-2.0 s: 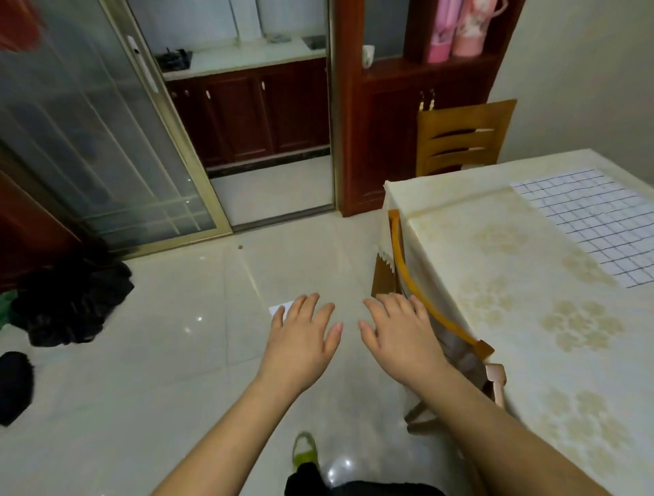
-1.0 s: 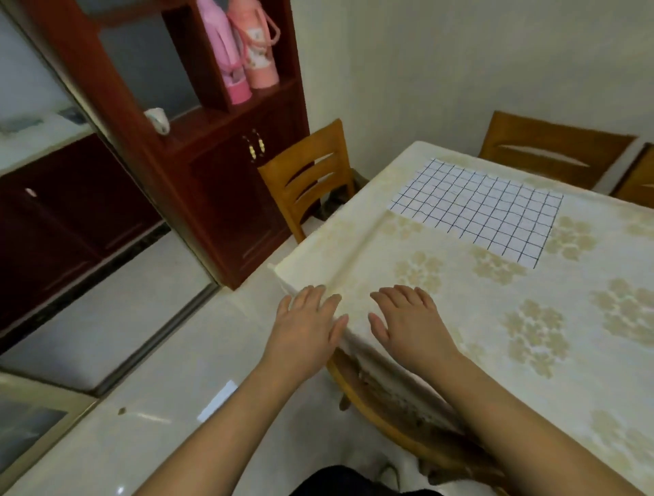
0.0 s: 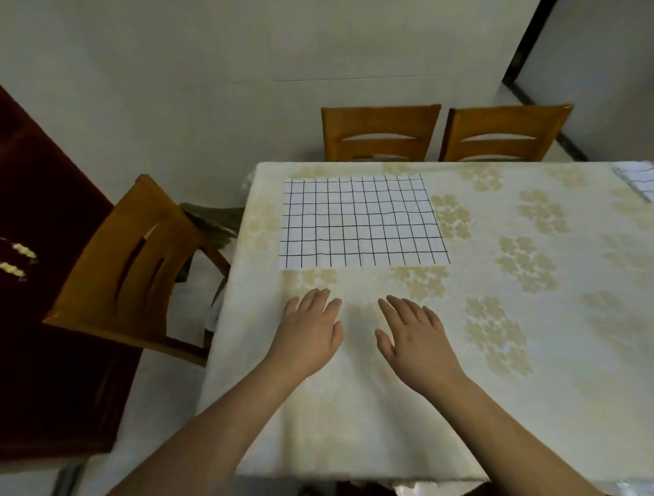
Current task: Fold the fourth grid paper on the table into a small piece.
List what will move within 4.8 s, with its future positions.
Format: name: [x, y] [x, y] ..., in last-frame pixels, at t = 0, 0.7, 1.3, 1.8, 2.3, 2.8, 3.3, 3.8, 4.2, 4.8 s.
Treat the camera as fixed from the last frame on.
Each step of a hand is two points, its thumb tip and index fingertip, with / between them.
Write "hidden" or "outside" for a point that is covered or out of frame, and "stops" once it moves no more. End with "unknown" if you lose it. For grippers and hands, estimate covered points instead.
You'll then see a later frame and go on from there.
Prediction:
white grid-patterned sheet: [360, 220] [360, 220] [364, 231] [370, 314] [363, 353] [361, 348] [361, 347] [362, 345] [358, 348] [363, 358]
left hand: [337, 324]/[332, 312] [331, 289]/[328, 281] [330, 300]/[320, 290] [315, 409]/[312, 388] [303, 475]/[310, 452] [322, 375]/[327, 361] [327, 345]/[328, 338] [322, 342]/[326, 341] [320, 339]/[325, 336] [282, 351]/[284, 351]
right hand: [380, 329]/[386, 310] [365, 285]/[367, 276] [371, 297]/[377, 287] [370, 416]/[378, 395] [380, 465]/[380, 444] [391, 372]/[388, 352] [382, 352]/[385, 344] [384, 338]/[387, 342] [384, 353]/[388, 342] [430, 348]/[432, 348]

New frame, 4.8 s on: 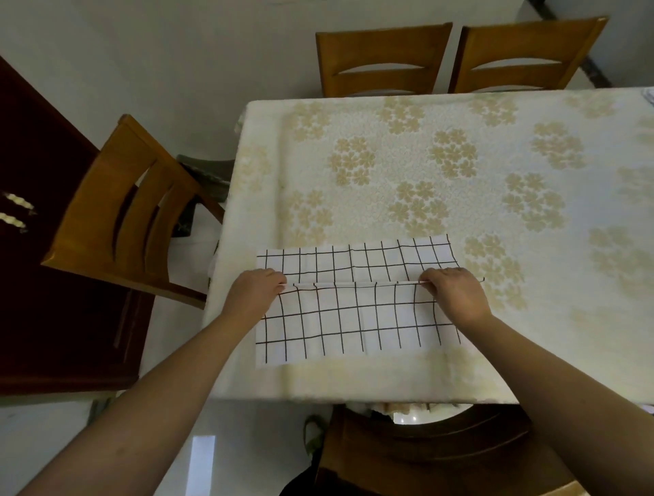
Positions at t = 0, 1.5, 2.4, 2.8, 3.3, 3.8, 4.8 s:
white grid-patterned sheet: [358, 295] [344, 300] [346, 304] [344, 303] [340, 304] [344, 307] [346, 308]
left hand: [278, 290]/[279, 289] [242, 320]/[239, 311] [250, 302]/[242, 303] [249, 295]/[246, 295] [247, 296]/[245, 301] stops
right hand: [425, 285]/[426, 284] [380, 331]/[376, 313] [432, 293]/[449, 284] [432, 294]/[447, 294] [433, 290]/[443, 293] [443, 300]/[450, 304] [377, 319]/[383, 296]

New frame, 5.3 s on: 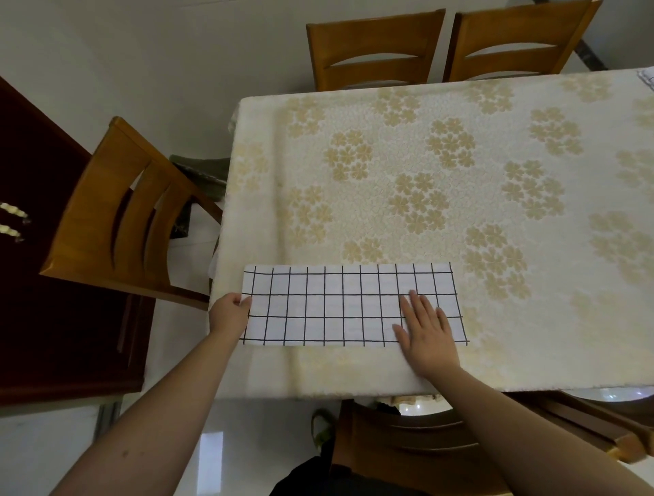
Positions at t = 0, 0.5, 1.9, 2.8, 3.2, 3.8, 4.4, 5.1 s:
white grid-patterned sheet: [352, 304] [349, 304] [351, 303] [353, 307] [389, 316] [411, 307] [416, 306] [417, 303]
left hand: [248, 297]/[242, 300] [246, 298]/[243, 303] [254, 324]/[246, 315] [249, 314]/[240, 304] [329, 297]/[328, 291] [443, 314]/[443, 309] [464, 328]/[456, 321] [388, 319]/[380, 296]
right hand: [398, 323]/[407, 295] [416, 325]/[424, 296] [335, 351]/[338, 323] [409, 361]/[422, 325] [419, 366]/[427, 326] [459, 325]/[440, 318] [461, 303]/[461, 312] [466, 296]/[467, 300]

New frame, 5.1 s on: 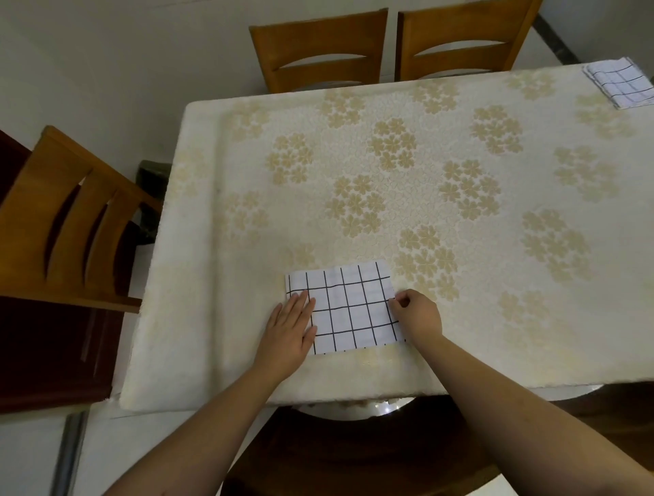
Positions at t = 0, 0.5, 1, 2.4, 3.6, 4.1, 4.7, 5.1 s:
white grid-patterned sheet: [342, 308] [339, 308] [338, 307] [336, 308] [344, 308] [345, 309] [365, 301] [368, 303]
left hand: [312, 325]/[309, 302] [313, 326]/[310, 302] [313, 329]/[310, 303] [304, 352]/[296, 286] [297, 341]/[293, 351] [310, 340]/[298, 328] [360, 333]/[361, 323] [380, 333]/[382, 324]
right hand: [393, 300]/[394, 303] [393, 302]/[394, 304] [377, 303]/[382, 286] [354, 323]/[362, 293] [341, 363]/[345, 335] [342, 363]/[350, 332] [374, 325]/[357, 325] [380, 297]/[383, 311]

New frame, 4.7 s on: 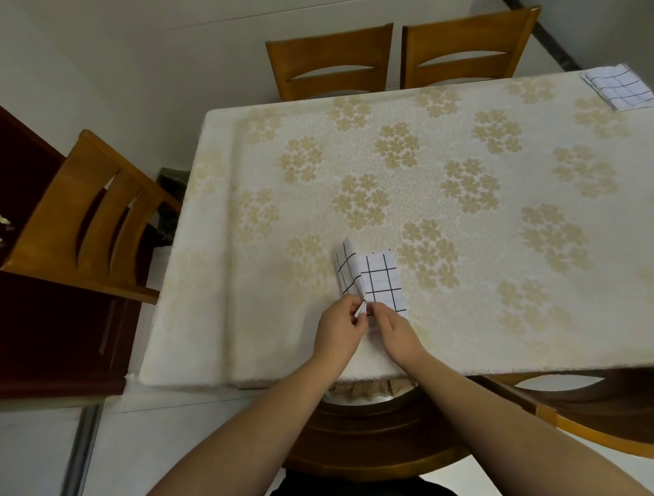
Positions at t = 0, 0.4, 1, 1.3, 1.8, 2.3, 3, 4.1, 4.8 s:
white grid-patterned sheet: [368, 283] [371, 288] [377, 294] [375, 293] [376, 291] [375, 289] [374, 292] [374, 292] [379, 295]
left hand: [363, 312]/[363, 303] [382, 314]/[384, 307] [366, 316]/[367, 294] [365, 314]/[364, 289] [365, 314]/[364, 290] [366, 315]/[363, 293] [363, 296]/[371, 278] [389, 287]/[406, 273] [387, 283]/[403, 264]
right hand: [376, 306]/[360, 307] [382, 281]/[385, 295] [397, 297]/[400, 301] [397, 294]/[401, 296] [399, 293]/[403, 291] [380, 312]/[376, 290] [370, 341]/[384, 311] [369, 341]/[382, 309] [341, 361]/[357, 327]

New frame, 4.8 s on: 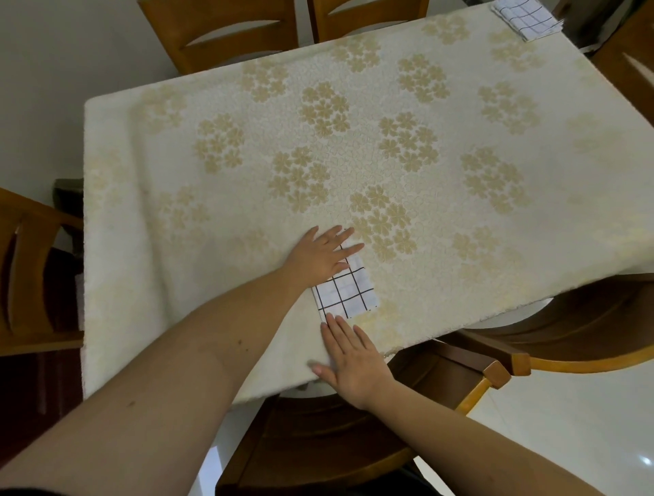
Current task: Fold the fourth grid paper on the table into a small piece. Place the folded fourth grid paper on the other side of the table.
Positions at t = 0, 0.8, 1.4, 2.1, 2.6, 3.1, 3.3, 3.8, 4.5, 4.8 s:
white grid-patterned sheet: [340, 278] [339, 285] [328, 297] [334, 297] [334, 299] [334, 298] [335, 297] [328, 285] [338, 300] [361, 309]
left hand: [346, 263]/[358, 239] [301, 270]/[283, 276] [275, 310]/[278, 319] [293, 308]/[288, 309] [299, 308]/[285, 303] [298, 310]/[286, 306] [299, 310]/[286, 306] [290, 294]/[294, 297] [292, 310]/[290, 298] [308, 312]/[310, 301]
right hand: [316, 362]/[324, 319] [366, 306]/[373, 303] [358, 291]/[377, 286] [366, 291]/[379, 285] [363, 292]/[369, 298] [362, 293]/[366, 291] [368, 290]/[367, 290] [366, 279]/[363, 278] [380, 297]/[377, 298] [409, 314]/[407, 311]

